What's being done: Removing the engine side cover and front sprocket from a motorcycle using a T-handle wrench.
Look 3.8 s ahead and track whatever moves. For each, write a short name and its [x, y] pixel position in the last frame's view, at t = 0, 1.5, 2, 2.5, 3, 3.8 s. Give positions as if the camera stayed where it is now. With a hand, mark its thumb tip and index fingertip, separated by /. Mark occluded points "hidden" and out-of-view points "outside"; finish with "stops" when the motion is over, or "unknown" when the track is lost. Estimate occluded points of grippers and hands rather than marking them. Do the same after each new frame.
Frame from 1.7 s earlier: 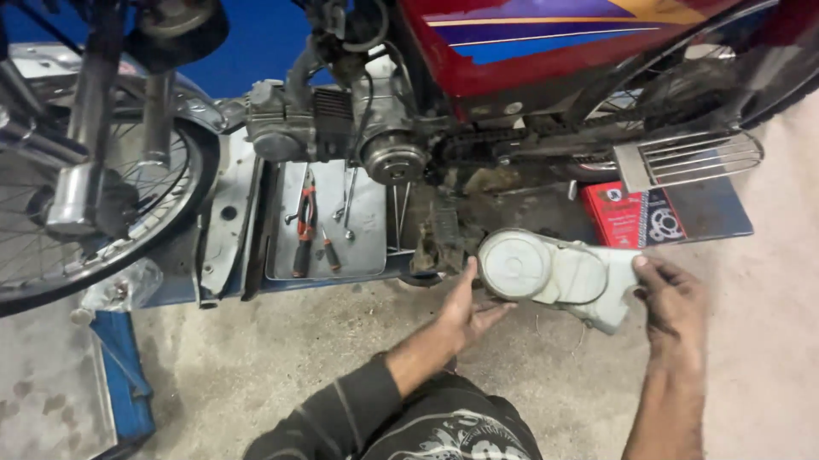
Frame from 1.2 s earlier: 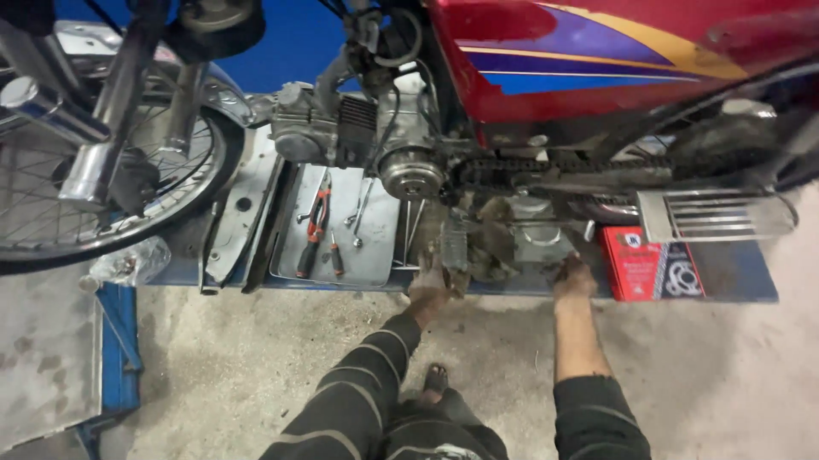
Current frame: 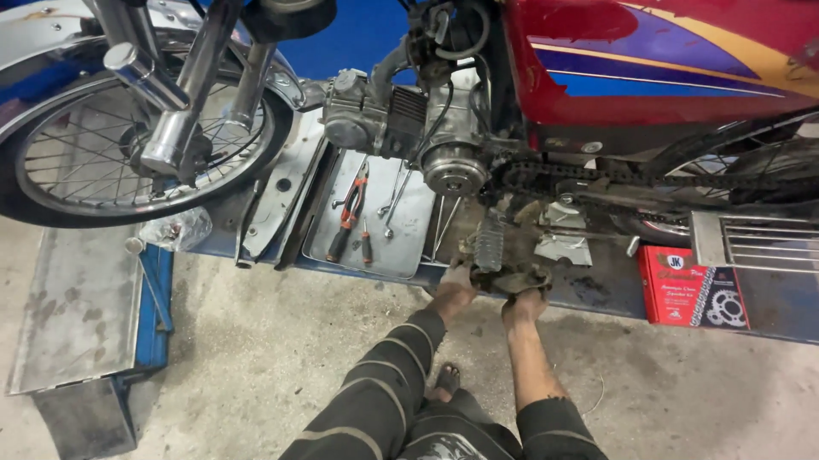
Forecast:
steel T-handle wrench: [439, 227] [439, 227] [439, 227] [444, 216] [420, 207] [353, 185]
left hand: [481, 279]/[474, 268] [457, 286]/[449, 261] [428, 276]/[421, 281] [384, 269]/[380, 263] [364, 272]/[360, 267] [398, 275]/[394, 264]
right hand: [526, 275]/[536, 269] [540, 281]/[569, 278] [435, 249]/[441, 254] [427, 252]/[444, 254] [405, 243]/[415, 257] [441, 264]/[448, 264]

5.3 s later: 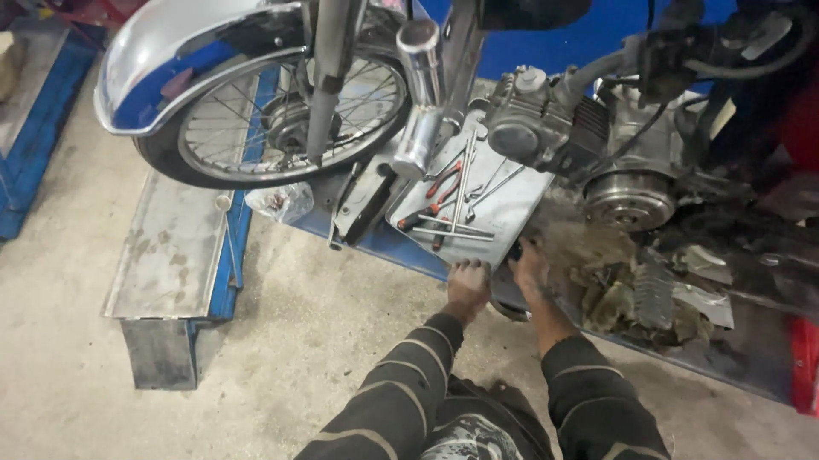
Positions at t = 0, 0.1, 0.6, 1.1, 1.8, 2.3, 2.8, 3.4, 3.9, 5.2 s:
clear plastic bag of parts: [280, 202] [280, 202] [280, 202] [280, 202] [279, 200] [293, 198] [276, 197] [306, 200] stops
left hand: [487, 277]/[485, 272] [487, 273]/[484, 270] [483, 282]/[478, 273] [403, 240]/[404, 244] [269, 204]/[273, 204] [315, 214]/[312, 208] [299, 219]/[291, 204] [433, 231]/[429, 224] [488, 263]/[485, 252] [681, 270]/[660, 289]
right hand: [510, 240]/[528, 231] [513, 247]/[522, 235] [536, 248]/[523, 253] [424, 231]/[428, 222] [282, 200]/[288, 196] [283, 189]/[287, 181] [277, 176]/[283, 185] [444, 223]/[444, 214] [511, 258]/[512, 252] [625, 369]/[633, 350]

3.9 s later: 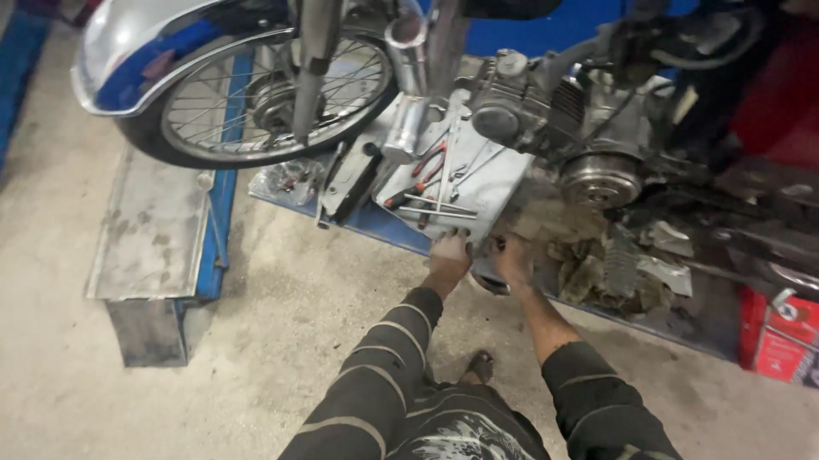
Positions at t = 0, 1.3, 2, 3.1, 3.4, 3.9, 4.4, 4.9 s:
long chrome T-handle wrench: hidden [622, 279] [667, 304] [660, 298] [648, 296] [680, 292] [683, 304] [709, 314]
left hand: [471, 244]/[468, 235] [645, 250]/[628, 267] [686, 257]/[673, 242] [667, 337]/[660, 334] [636, 322]/[655, 332] [648, 351]/[644, 312] [692, 331]/[676, 353] [725, 352]/[701, 371]
right hand: [493, 239]/[493, 234] [594, 340]/[602, 323] [683, 362]/[672, 346] [645, 342]/[648, 352] [635, 333]/[633, 330] [663, 374]/[678, 361] [659, 377]/[698, 359] [666, 435]/[635, 432]

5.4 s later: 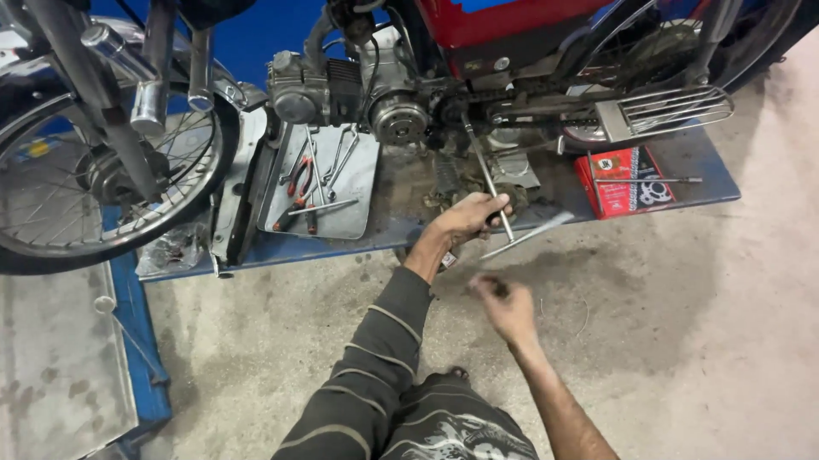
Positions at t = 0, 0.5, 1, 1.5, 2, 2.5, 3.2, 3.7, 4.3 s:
long chrome T-handle wrench: [490, 184] [488, 182] [488, 184] [494, 186] [501, 186] [488, 202] [478, 224] [484, 186] [464, 172]
left hand: [509, 193]/[507, 211] [505, 191]/[504, 210] [502, 186]/[501, 201] [474, 123]/[480, 123] [470, 116]/[476, 115] [449, 124]/[453, 129] [430, 156]/[428, 159] [458, 137]/[461, 144] [402, 210]/[404, 218]
right hand: [481, 284]/[480, 287] [484, 278]/[489, 270] [510, 214]/[499, 212] [511, 219]/[510, 200] [515, 234]/[517, 216] [511, 249]/[508, 234] [510, 263]/[498, 254] [498, 224]/[486, 214] [477, 218]/[466, 207]

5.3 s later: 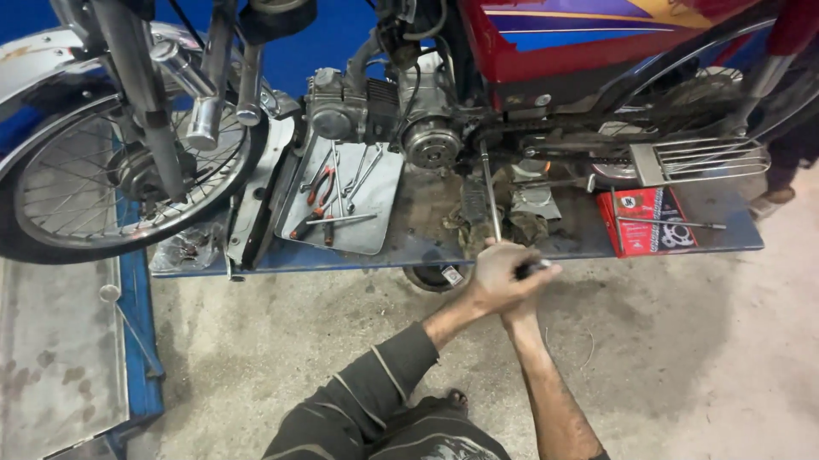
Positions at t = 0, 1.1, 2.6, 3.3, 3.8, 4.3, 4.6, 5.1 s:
long chrome T-handle wrench: [491, 202] [517, 216] [518, 209] [515, 244] [525, 257] [497, 275] [427, 251] [379, 205]
left hand: [556, 271]/[542, 264] [520, 233]/[522, 245] [544, 234]/[546, 247] [528, 282]/[525, 295] [522, 301]/[517, 314] [488, 314]/[480, 323] [427, 285]/[421, 292] [373, 214]/[376, 211]
right hand: [510, 251]/[506, 251] [523, 254]/[533, 246] [513, 302]/[518, 309] [590, 244]/[583, 246] [558, 185]/[556, 180] [565, 205]/[563, 205] [468, 253]/[471, 254] [420, 219]/[426, 221]

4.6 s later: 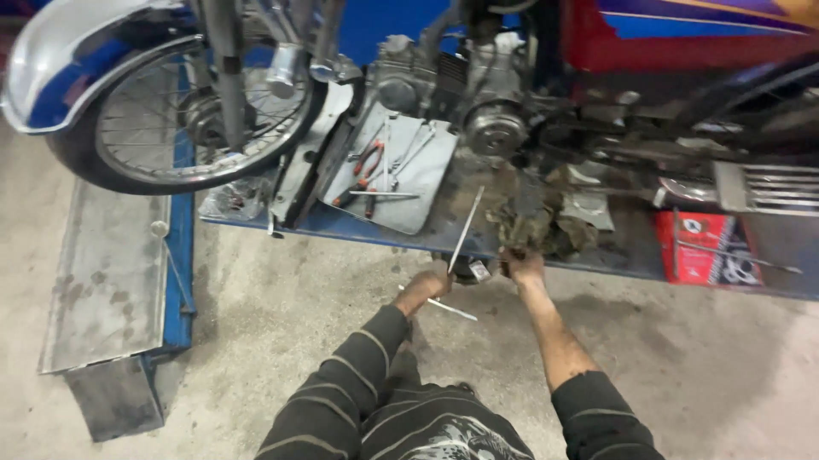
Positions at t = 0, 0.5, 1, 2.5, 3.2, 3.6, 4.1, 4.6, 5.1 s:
long chrome T-handle wrench: [462, 240] [421, 186] stops
left hand: [456, 274]/[449, 281] [414, 195]/[417, 193] [452, 183]/[450, 186] [567, 156]/[549, 135] [563, 161]/[548, 138] [558, 160]/[550, 139] [560, 155]/[551, 134] stops
right hand: [504, 250]/[507, 251] [461, 207]/[467, 210] [463, 200]/[467, 198] [561, 160]/[571, 128] [559, 156]/[571, 132] [555, 158]/[570, 133] [561, 153]/[572, 132] [561, 150]/[572, 135] [572, 144]/[575, 136]

